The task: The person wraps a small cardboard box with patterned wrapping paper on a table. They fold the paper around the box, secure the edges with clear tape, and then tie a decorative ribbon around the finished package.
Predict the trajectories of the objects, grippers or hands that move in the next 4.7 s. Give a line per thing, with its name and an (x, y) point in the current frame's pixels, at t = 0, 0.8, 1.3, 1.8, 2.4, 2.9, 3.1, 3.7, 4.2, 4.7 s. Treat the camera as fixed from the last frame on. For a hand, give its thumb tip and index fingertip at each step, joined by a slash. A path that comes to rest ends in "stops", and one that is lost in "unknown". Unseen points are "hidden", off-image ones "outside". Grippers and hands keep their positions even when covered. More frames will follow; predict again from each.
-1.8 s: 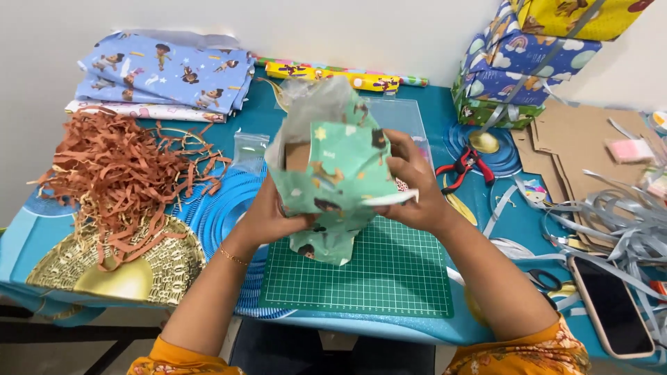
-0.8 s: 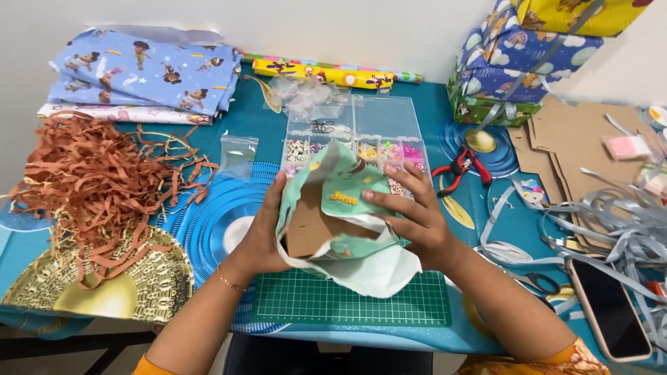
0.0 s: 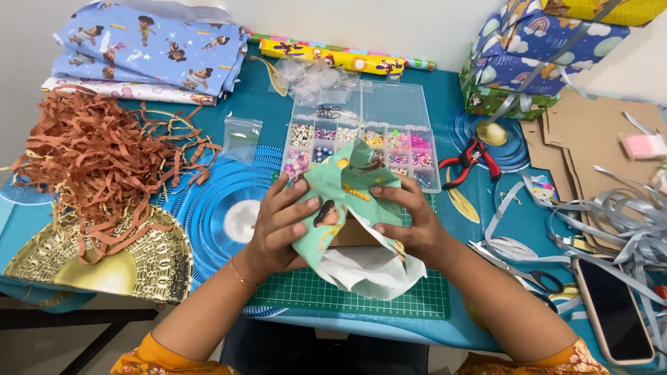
cardboard box in mint green wrapping paper: (352, 219) (349, 223) (349, 229) (349, 228) (340, 231) (344, 226) (343, 226) (336, 225) stops
left hand: (335, 260)/(306, 231) (327, 271)/(321, 235) (340, 276)/(351, 260) (337, 279)/(336, 259) (302, 270)/(304, 290) (343, 268)/(341, 226) (343, 258)/(341, 224) (326, 260)/(339, 217) (325, 267)/(339, 217) (324, 273)/(340, 219)
right hand: (377, 223)/(368, 228) (371, 227)/(360, 239) (367, 227)/(355, 242) (366, 229)/(356, 241) (363, 235)/(356, 240) (358, 236)/(353, 236) (363, 273)/(360, 228) (351, 276)/(360, 274) (350, 289)/(358, 284) (350, 289)/(364, 280)

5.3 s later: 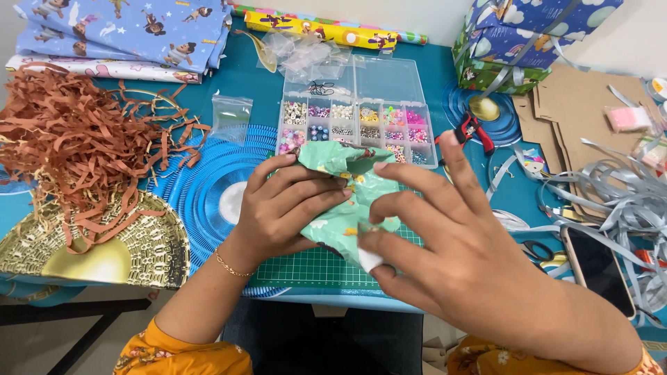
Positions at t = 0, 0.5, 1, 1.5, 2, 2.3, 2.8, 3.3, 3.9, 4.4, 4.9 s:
cardboard box in mint green wrapping paper: (344, 201) (343, 200) (342, 197) (343, 188) (336, 185) (337, 183) (325, 180) (329, 177) (336, 184) (336, 177) (333, 183)
left hand: (338, 244)/(346, 191) (340, 243)/(345, 187) (331, 248)/(350, 193) (348, 237)/(345, 195) (343, 236)/(340, 198) (335, 228)/(330, 192) (314, 153)/(317, 124) (317, 155)/(329, 120) (335, 187)/(325, 149) (333, 178)/(319, 163) (321, 171)/(318, 140)
right hand: (363, 260)/(375, 254) (362, 255)/(384, 270) (392, 280)/(369, 255) (378, 231)/(392, 211) (365, 228)/(358, 211) (362, 200)/(361, 186) (358, 191)/(362, 182) (359, 194)/(366, 176) (338, 137)/(347, 113) (355, 185)/(355, 80) (340, 179)/(330, 140)

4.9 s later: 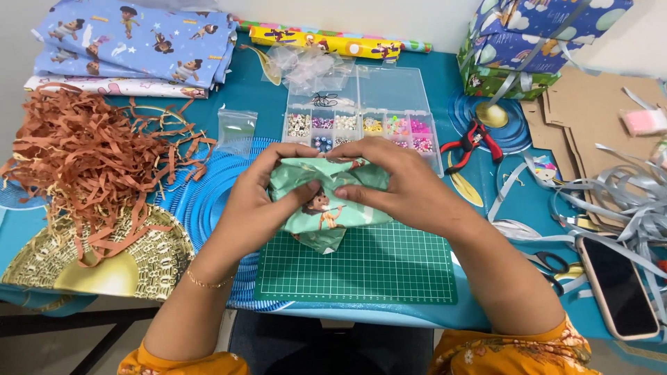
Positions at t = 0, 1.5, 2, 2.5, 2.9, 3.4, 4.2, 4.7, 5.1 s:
cardboard box in mint green wrapping paper: (331, 198) (331, 199) (330, 193) (320, 194) (322, 221) (333, 242) (348, 259) stops
roll of clear yellowish tape: (504, 281) (504, 281) (504, 281) (504, 281) (506, 289) (510, 295) (494, 315) (487, 319) (502, 325)
left hand: (319, 186)/(316, 156) (330, 236)/(320, 197) (324, 226)/(328, 215) (324, 248)/(320, 210) (325, 273)/(309, 232) (352, 341)/(358, 346) (503, 315)/(493, 310) (540, 297)/(530, 292) (521, 289)/(540, 281)
right hand: (338, 194)/(328, 155) (358, 240)/(332, 174) unknown

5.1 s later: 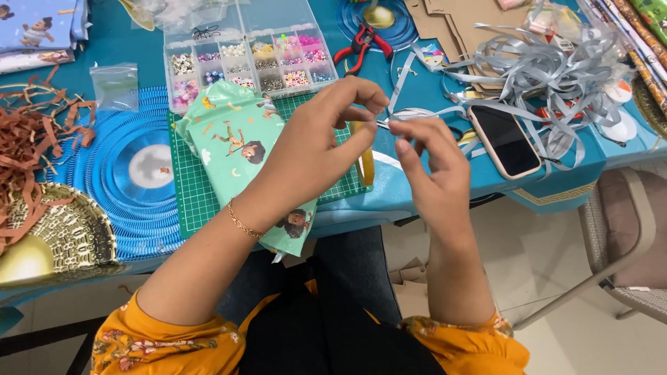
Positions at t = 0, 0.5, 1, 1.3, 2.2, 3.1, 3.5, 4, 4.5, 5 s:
roll of clear yellowish tape: (364, 158) (362, 162) (349, 179) (356, 176) (353, 181) (348, 173) (350, 185) (345, 172) (349, 156) (349, 169)
black-handled scissors: (426, 134) (426, 134) (426, 134) (426, 134) (426, 134) (426, 134) (426, 134) (426, 134) (420, 146) (431, 128)
left hand: (372, 124)/(384, 111) (375, 134)/(384, 98) (374, 139)/(387, 109) (380, 130)/(386, 98) (378, 129)/(384, 92) (363, 126)/(371, 94) (364, 127)/(376, 94) (365, 116)/(379, 73) (350, 110)/(377, 57) (354, 120)/(376, 55)
right hand: (399, 141)/(391, 126) (385, 123)/(383, 121) (390, 120)/(389, 125) (405, 115)/(397, 106) (390, 118)/(390, 125) (375, 108)/(374, 111) (379, 107)/(378, 114) (432, 96)/(442, 66) (435, 168)/(429, 145) (442, 164)/(434, 132)

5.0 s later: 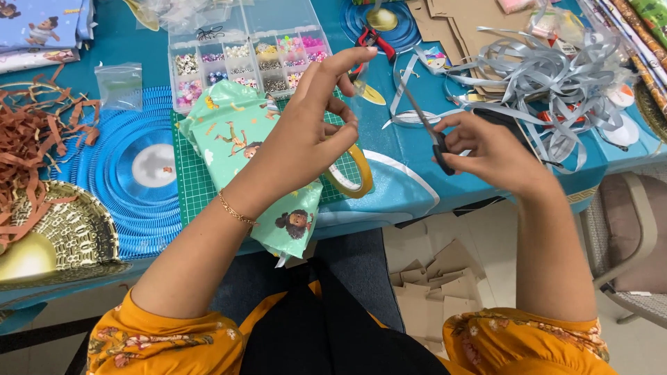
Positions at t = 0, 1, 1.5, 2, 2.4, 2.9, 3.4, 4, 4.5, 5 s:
roll of clear yellowish tape: (347, 170) (349, 174) (356, 177) (361, 163) (390, 140) (416, 153) stops
black-handled scissors: (430, 130) (432, 143) (426, 145) stops
left hand: (352, 122)/(375, 57) (353, 141)/(391, 82) (358, 141)/(387, 79) (353, 134)/(356, 60) (348, 131)/(336, 58) (315, 176)/(299, 108) (302, 253)/(292, 205) (254, 251)/(259, 225) (265, 247)/(263, 228) (253, 186)/(235, 169)
right hand: (441, 166)/(433, 134) (442, 159)/(450, 149) (355, 175)/(350, 182) (363, 181)/(358, 178) (388, 177)/(382, 171) (408, 180)/(412, 163) (328, 228)/(327, 216) (288, 235)/(286, 232) (322, 227)/(320, 199) (295, 183)/(322, 140)

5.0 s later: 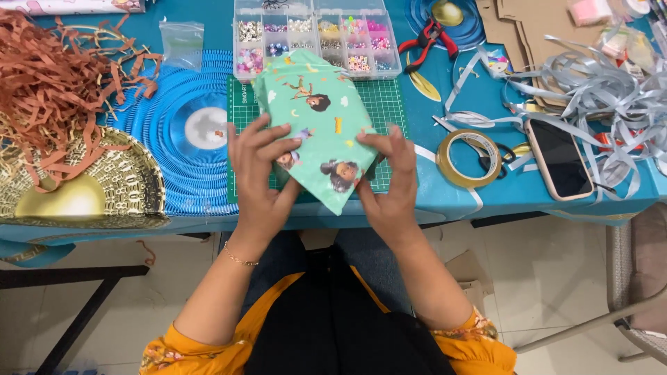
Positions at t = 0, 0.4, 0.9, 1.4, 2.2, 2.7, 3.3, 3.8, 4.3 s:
cardboard box in mint green wrapping paper: (315, 127) (324, 138) (320, 134) (317, 129) (324, 133) (325, 132) (280, 104) (346, 117) (304, 133)
left hand: (311, 161)/(300, 141) (304, 102)/(292, 86) (333, 170)/(308, 108) (339, 166)/(315, 130) (336, 172)/(322, 156) (335, 177)/(304, 160) (261, 142)/(201, 96) (279, 173)/(221, 138) (290, 177)/(248, 117)
right hand: (352, 165)/(397, 124) (349, 130)/(393, 63) (337, 140)/(360, 93) (355, 123)/(354, 116) (328, 155)/(350, 160) (350, 155)/(377, 133) (392, 193)/(385, 193) (345, 171)/(349, 148) (354, 177)/(341, 121)

